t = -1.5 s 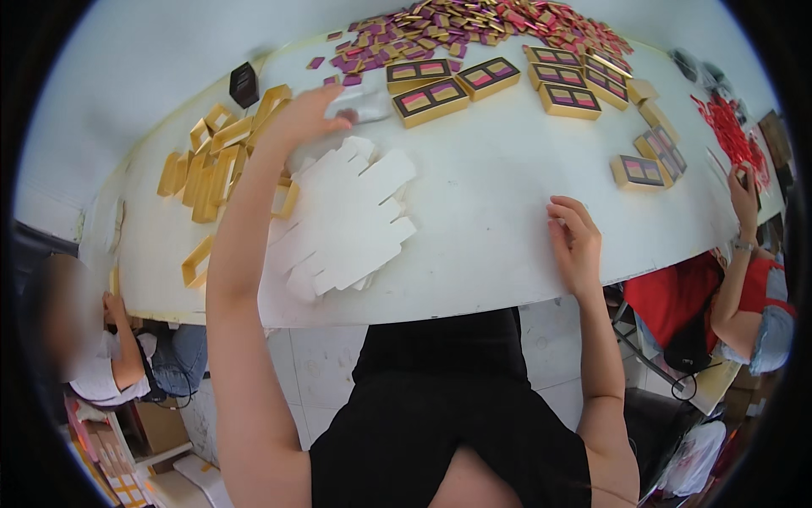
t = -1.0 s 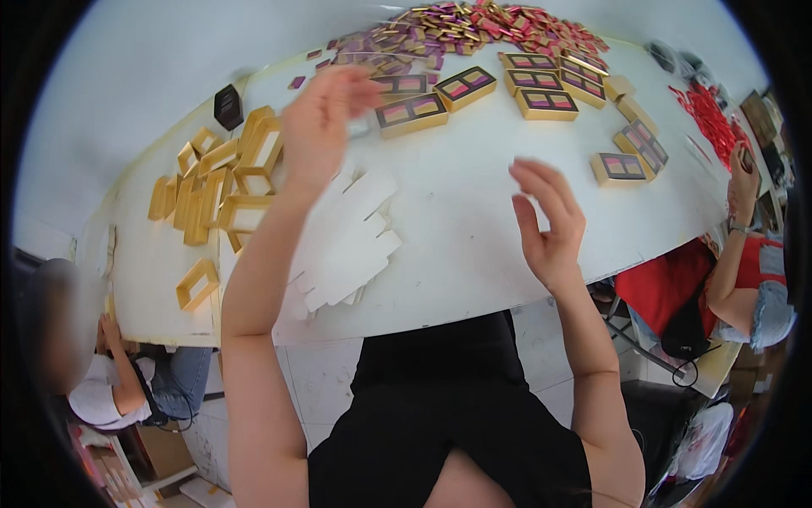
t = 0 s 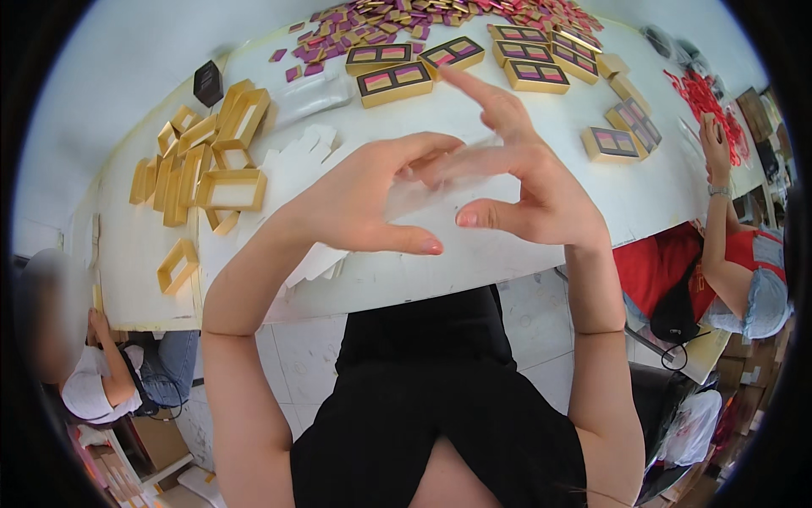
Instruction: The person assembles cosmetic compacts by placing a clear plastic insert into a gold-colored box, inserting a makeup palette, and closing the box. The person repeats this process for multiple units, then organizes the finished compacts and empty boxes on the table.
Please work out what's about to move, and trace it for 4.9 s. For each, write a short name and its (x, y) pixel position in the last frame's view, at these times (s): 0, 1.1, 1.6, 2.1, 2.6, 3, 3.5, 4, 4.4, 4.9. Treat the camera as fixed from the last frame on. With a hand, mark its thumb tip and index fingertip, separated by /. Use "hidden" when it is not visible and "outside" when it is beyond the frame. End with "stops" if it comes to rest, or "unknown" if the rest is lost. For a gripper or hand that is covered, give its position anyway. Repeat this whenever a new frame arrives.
clear plastic sleeve: (438, 180) (460, 150) (455, 155) (441, 191) (422, 176) (439, 197) (396, 203) (401, 174) (445, 189) (446, 209)
gold box with pink and purple squares: (453, 56) (453, 56) (453, 56) (453, 56) (453, 56) (453, 56) (453, 56) (491, 43) (471, 146) (453, 179)
left hand: (434, 249)/(461, 162) (421, 173)/(490, 133) (435, 183)/(427, 110) (433, 212)/(444, 169) (438, 196)/(382, 101) (428, 210)/(409, 136) (418, 244)/(391, 174) (444, 203)/(421, 152) (484, 232)/(439, 177) (482, 238)/(445, 184)
right hand: (455, 212)/(447, 185) (447, 210)/(499, 95) (452, 197)/(516, 132) (479, 180)/(448, 153) (439, 194)/(429, 132) (450, 180)/(434, 147) (473, 47)/(455, 18) outside (465, 104)/(467, 73) (445, 185)/(455, 102)

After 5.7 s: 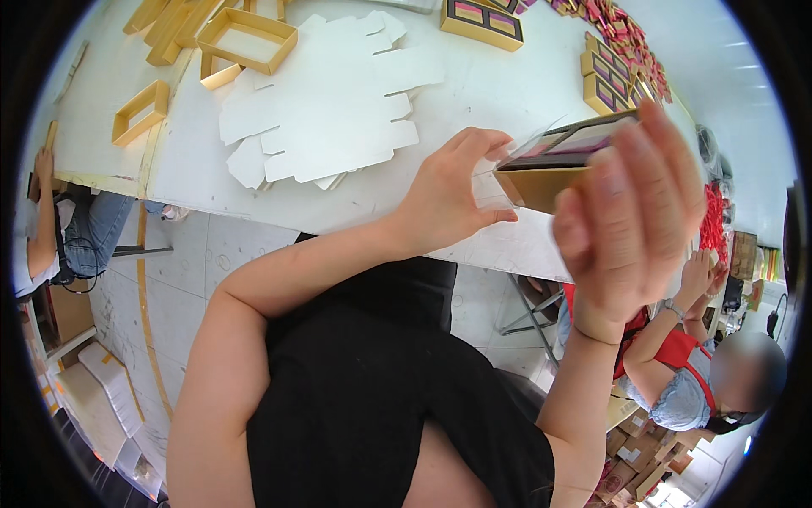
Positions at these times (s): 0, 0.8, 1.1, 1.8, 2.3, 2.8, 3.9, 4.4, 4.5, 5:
clear plastic sleeve: (507, 178) (488, 163) (489, 151) (512, 161) (497, 167) (491, 169) (602, 178) (631, 180) (644, 184) (673, 170)
gold box with pink and purple squares: (565, 159) (498, 162) (486, 160) (492, 168) (486, 172) (484, 172) (594, 176) (630, 179) (643, 184) (673, 170)
gold box with pink and purple squares: (644, 114) (644, 114) (644, 114) (644, 114) (644, 114) (644, 114) (644, 114) (644, 114) (644, 114) (627, 110)
left hand: (509, 219)/(508, 145) (500, 205)/(493, 135) (468, 199)/(473, 146) (466, 197)/(478, 180) (469, 208)/(431, 161) (464, 206)/(441, 151) (378, 123)/(393, 76) (425, 59)/(447, 18) (406, 47)/(425, 6) (466, 72)/(496, 28)
right hand: (566, 207)/(595, 159) (505, 217)/(520, 161) (483, 252)/(497, 180) (498, 214)/(501, 173) (474, 197)/(485, 165) (491, 205)/(480, 169) (526, 224)/(543, 198) (592, 200)/(611, 178) (613, 202)/(630, 182) (637, 96)/(653, 90)

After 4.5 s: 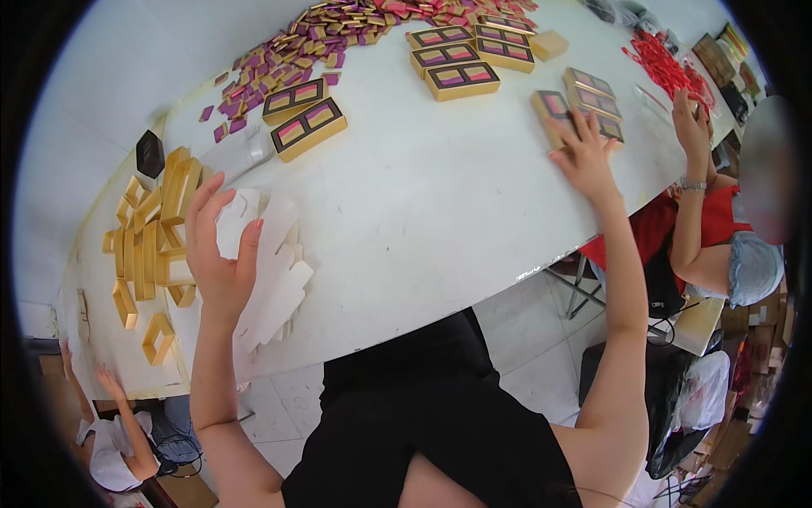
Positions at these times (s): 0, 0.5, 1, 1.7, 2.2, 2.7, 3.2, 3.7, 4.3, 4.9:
clear plastic sleeve: (553, 117) (577, 73) stops
gold box with pink and purple squares: (553, 117) (577, 73) stops
clear plastic sleeve: hidden hidden hidden (228, 124) (308, 153) (378, 214) (368, 193) (343, 160) (376, 281) (383, 283)
gold box with pink and purple squares: (462, 80) (462, 80) (458, 108) (392, 149) stops
gold box with pink and purple squares: (445, 57) (445, 57) (434, 62) (390, 66) stops
gold box with pink and purple squares: (440, 38) (440, 38) (443, 40) (413, 41) stops
gold box with pink and purple squares: (505, 55) (506, 57) (501, 96) (445, 119) stops
gold box with pink and purple squares: (502, 37) (500, 35) (491, 67) (448, 88) stops
gold box with pink and purple squares: (506, 24) (500, 20) (511, 51) (462, 67) stops
left hand: (251, 223)/(233, 193) (299, 201)/(281, 160) (259, 134)/(257, 110) (216, 138)/(216, 137) (272, 164)/(295, 180) (310, 185)/(319, 199) (346, 228)/(365, 195) (354, 217)/(302, 143) (364, 300)/(298, 214) (386, 341)/(347, 261)
right hand: (550, 153)/(550, 123) (501, 39)/(511, 18) (486, 76)/(504, 56) (436, 132)/(437, 80) (345, 160)/(351, 86) (389, 220)/(355, 218) (390, 178)/(365, 190) (426, 125)/(421, 89) (376, 307)/(400, 228) (399, 349)/(411, 286)

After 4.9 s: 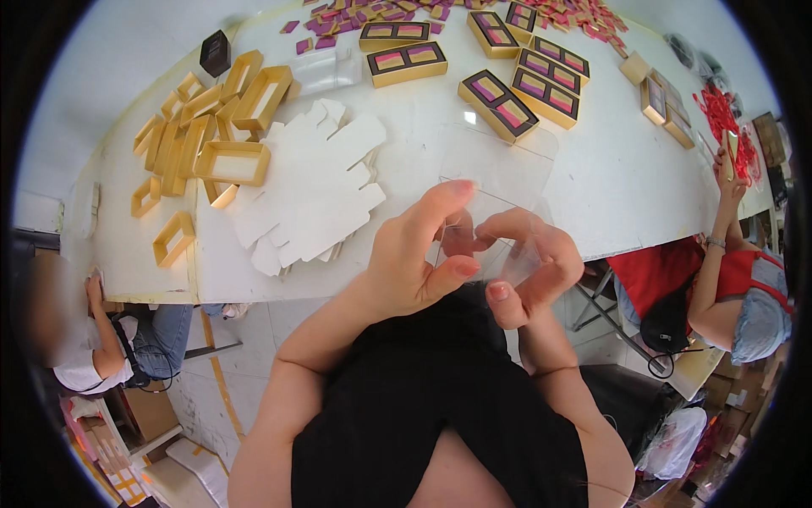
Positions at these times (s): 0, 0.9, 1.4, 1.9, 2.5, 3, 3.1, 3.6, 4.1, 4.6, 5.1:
clear plastic sleeve: (495, 210) (454, 234) (446, 246) (450, 238) (448, 201) (440, 199) (438, 202) (448, 205) (448, 206) (456, 214) (435, 199)
gold box with pink and purple squares: (499, 105) (499, 105) (499, 105) (499, 105) (497, 104) (499, 156) (488, 158) (423, 193) (441, 211) (444, 243) (512, 162)
left hand: (476, 272)/(461, 179) (428, 258)/(461, 199) (450, 253)/(459, 156) (445, 212)/(440, 162) (476, 236)/(439, 161) (472, 246)/(434, 160) (474, 248)/(437, 160) (476, 245)/(460, 163) (478, 243)/(454, 160) (474, 235)/(453, 174) (438, 233)/(443, 159)
right hand: (483, 285)/(534, 214) (492, 231)/(483, 188) (496, 224)/(474, 189) (486, 206)/(477, 165) (501, 135)/(519, 104) (560, 139)/(538, 79) (533, 149)/(522, 70) (473, 232)/(485, 150) (521, 276)/(518, 205) (503, 281)/(513, 195) (563, 153)/(615, 87)

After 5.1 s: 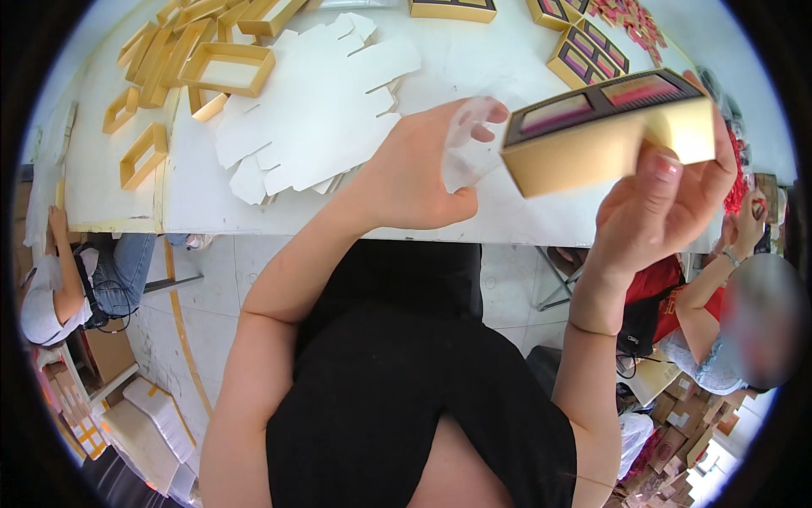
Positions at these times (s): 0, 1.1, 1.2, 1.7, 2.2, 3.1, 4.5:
clear plastic sleeve: (469, 146) (477, 129) (482, 133) (479, 156) (478, 177) (477, 184) (707, 176)
gold box with pink and purple squares: (606, 131) (482, 130) (486, 136) (480, 157) (479, 180) (477, 183) (707, 176)
left hand: (463, 183)/(490, 105) (496, 170)/(476, 85) (491, 172)/(450, 89) (473, 200)/(463, 146) (473, 210)/(466, 161) (472, 216)/(449, 153) (322, 7)/outside
right hand: (656, 142)/(705, 104) (465, 184)/(493, 115) (457, 198)/(487, 126) (488, 226)/(496, 184) (474, 230)/(476, 200) (490, 201)/(495, 166) (621, 167)/(622, 151)

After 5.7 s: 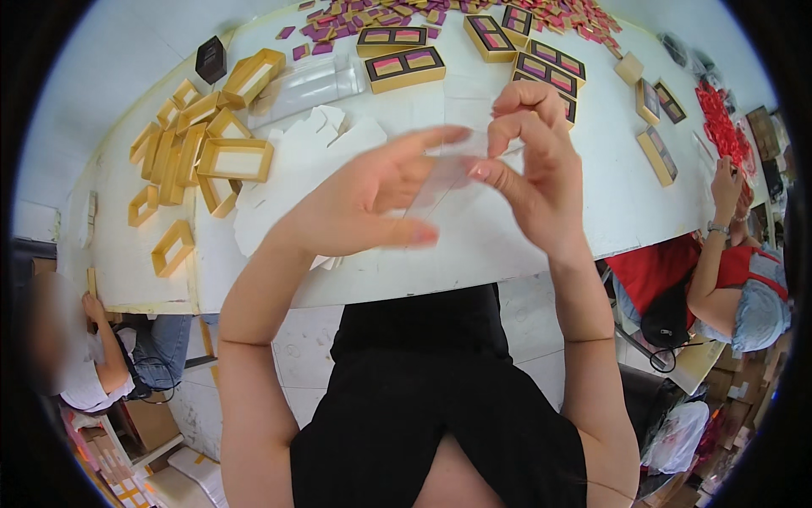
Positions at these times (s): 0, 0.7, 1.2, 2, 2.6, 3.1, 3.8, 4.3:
clear plastic sleeve: (454, 165) (423, 218) (471, 215) (430, 128) (440, 165) (464, 191) (452, 206) (446, 213)
left hand: (440, 217)/(462, 163) (451, 287)/(502, 159) (460, 273)/(476, 148) (441, 125)/(370, 51) (450, 179)/(387, 79) (442, 206)/(413, 112) (442, 210)/(449, 146) (433, 180)/(418, 131)
right hand: (461, 167)/(487, 148) (456, 219)/(460, 211) (474, 220)/(434, 194) (416, 186)/(453, 101) (488, 198)/(529, 85) (476, 217)/(495, 153) (492, 180)/(482, 149) (469, 178)/(448, 134)

